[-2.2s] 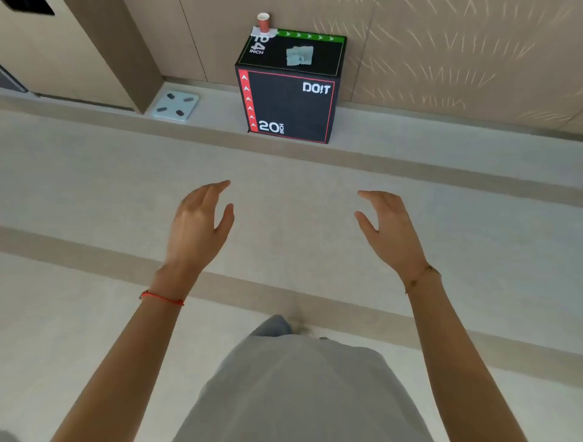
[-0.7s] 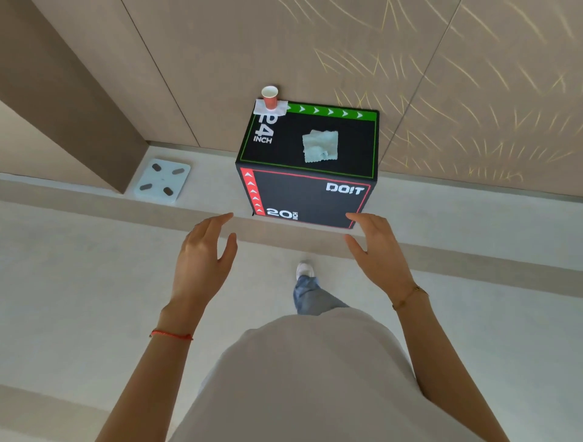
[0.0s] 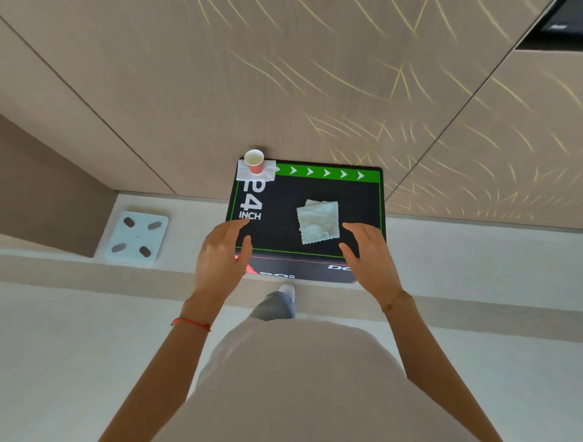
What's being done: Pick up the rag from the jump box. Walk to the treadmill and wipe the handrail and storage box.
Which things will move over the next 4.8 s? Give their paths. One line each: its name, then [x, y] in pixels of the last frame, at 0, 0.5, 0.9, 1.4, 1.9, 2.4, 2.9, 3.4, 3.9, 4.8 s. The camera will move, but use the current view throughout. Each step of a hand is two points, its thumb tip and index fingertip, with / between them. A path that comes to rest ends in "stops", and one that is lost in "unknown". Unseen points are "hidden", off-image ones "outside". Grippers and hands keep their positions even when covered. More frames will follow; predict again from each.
light green rag: [318, 221] [318, 221] [318, 221] [313, 221] [334, 225] [382, 278] outside outside outside hidden
left hand: [247, 239]/[242, 225] [268, 194]/[267, 183] [275, 218]/[274, 211] [276, 230]/[275, 223] [284, 223]/[285, 217] [317, 224]/[325, 219] [366, 351]/[378, 355] outside outside unknown
right hand: [344, 244]/[348, 227] [331, 197]/[336, 187] [312, 219]/[319, 206] [309, 224]/[313, 215] [338, 224]/[341, 215] [388, 284]/[402, 272] outside outside outside unknown

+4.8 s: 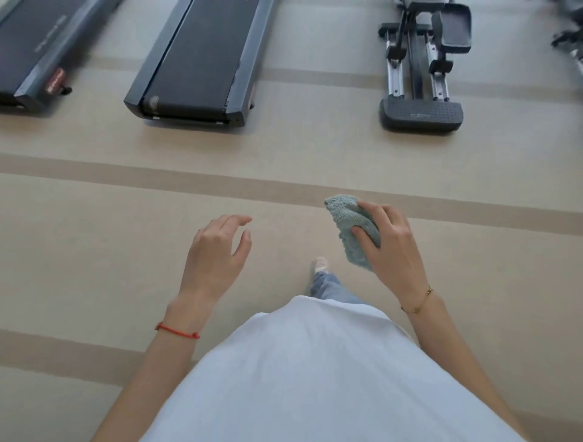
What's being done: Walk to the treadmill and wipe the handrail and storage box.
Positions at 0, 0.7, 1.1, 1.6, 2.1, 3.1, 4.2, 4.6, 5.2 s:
light green rag: [352, 227] [357, 38] outside outside outside outside outside outside outside
left hand: [244, 232]/[247, 224] [287, 34]/[287, 37] outside outside outside outside outside stops
right hand: [358, 230]/[360, 206] [361, 36]/[361, 21] outside outside outside outside outside outside outside

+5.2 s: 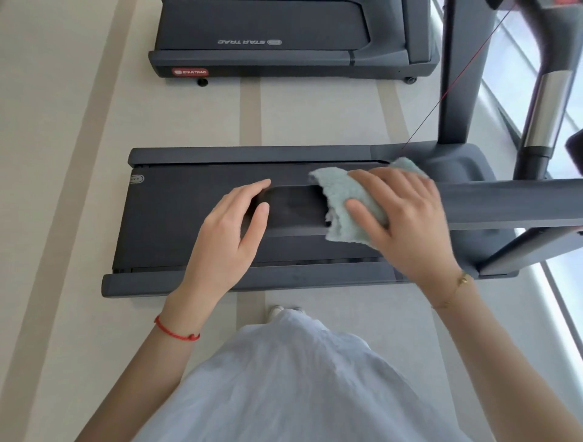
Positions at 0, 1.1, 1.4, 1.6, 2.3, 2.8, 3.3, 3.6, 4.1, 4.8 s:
light green rag: [357, 202] [305, 203] [359, 199] [338, 203] [379, 198] [360, 199] [332, 199] [394, 198] [369, 194] [343, 201]
left hand: [261, 204]/[267, 184] [260, 203]/[266, 182] [264, 202]/[269, 182] [282, 200]/[283, 178] [290, 202]/[293, 180] stops
right hand: [352, 194]/[355, 174] [305, 183]/[316, 183] [367, 175]/[370, 183] [334, 197]/[339, 175] [398, 171]/[398, 187] [375, 175]/[373, 185] [343, 170]/[356, 193] [404, 179]/[402, 177] [385, 166]/[386, 183] [348, 191]/[346, 175]

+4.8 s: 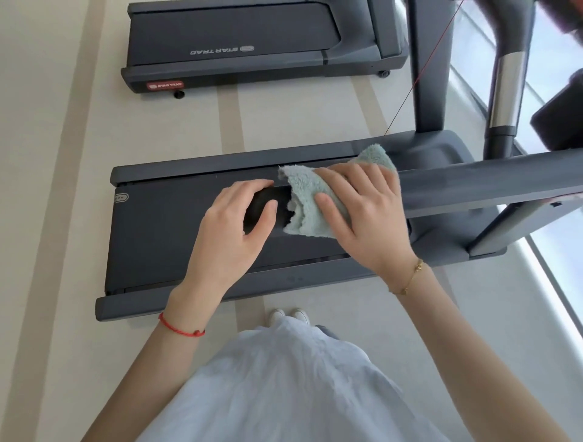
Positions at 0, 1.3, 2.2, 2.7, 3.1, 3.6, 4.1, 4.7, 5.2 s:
light green rag: [319, 197] [460, 176] [538, 170] [526, 171] [560, 167] outside outside outside outside
left hand: [270, 201]/[271, 184] [401, 175]/[397, 170] [477, 169]/[462, 162] [480, 167]/[465, 162] [509, 168]/[490, 158] [541, 166]/[520, 156] [578, 154]/[559, 153] stops
right hand: [322, 187]/[319, 171] [482, 158]/[465, 156] [548, 159]/[531, 143] [534, 167]/[519, 146] [580, 155]/[559, 139] outside outside outside outside

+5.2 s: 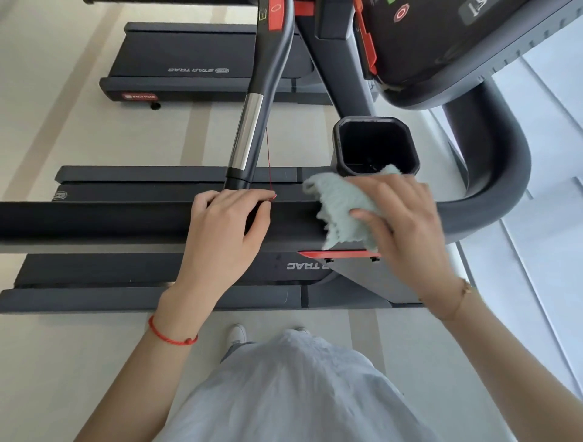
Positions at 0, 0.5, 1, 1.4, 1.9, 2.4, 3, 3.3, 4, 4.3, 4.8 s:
light green rag: [346, 208] [358, 118] [350, 139] [358, 139] [389, 146] [376, 140] [347, 142] [375, 142] [391, 148] [392, 148] [356, 138]
left hand: [264, 202]/[271, 195] [334, 154]/[328, 141] [342, 151]/[330, 132] [343, 152]/[332, 130] [343, 153]/[334, 124] [345, 149]/[338, 124] [345, 149]/[331, 130] [345, 149]/[334, 127] stops
right hand: [358, 201]/[353, 178] [356, 118]/[355, 100] [355, 128]/[351, 115] [369, 130]/[361, 112] [390, 153]/[403, 120] [387, 149]/[383, 106] [350, 133]/[334, 114] [381, 134]/[372, 113] [394, 148]/[405, 142] [396, 152]/[399, 139] [366, 135]/[354, 118]

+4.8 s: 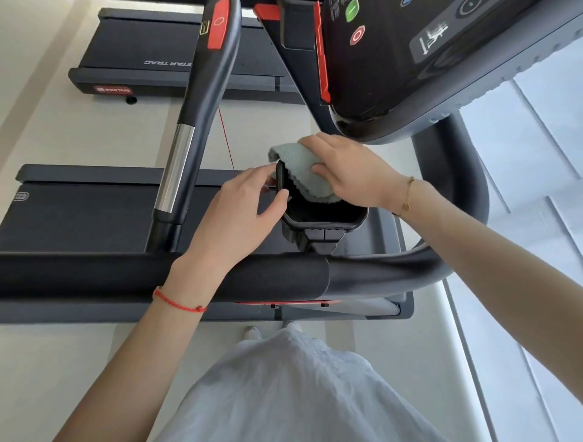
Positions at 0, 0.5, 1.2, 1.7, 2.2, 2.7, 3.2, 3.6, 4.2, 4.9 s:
light green rag: [306, 170] [298, 176] [347, 188] [344, 180] [305, 174] [310, 175] [335, 173] [362, 183] [322, 220] [326, 221]
left hand: [285, 188]/[278, 160] [284, 188]/[274, 163] [284, 188]/[282, 164] [283, 187]/[278, 162] [284, 187]/[277, 158] [285, 188]/[278, 158] [284, 188]/[281, 160] [282, 188]/[278, 161] [270, 181]/[275, 160] [277, 184]/[282, 164]
right hand: [316, 169]/[304, 147] [308, 166]/[288, 143] [348, 197]/[360, 194] [343, 188]/[355, 161] [314, 169]/[301, 146] [320, 169]/[305, 142] [338, 174]/[345, 155] [372, 184]/[363, 160] [305, 227]/[322, 223] [317, 227]/[333, 226]

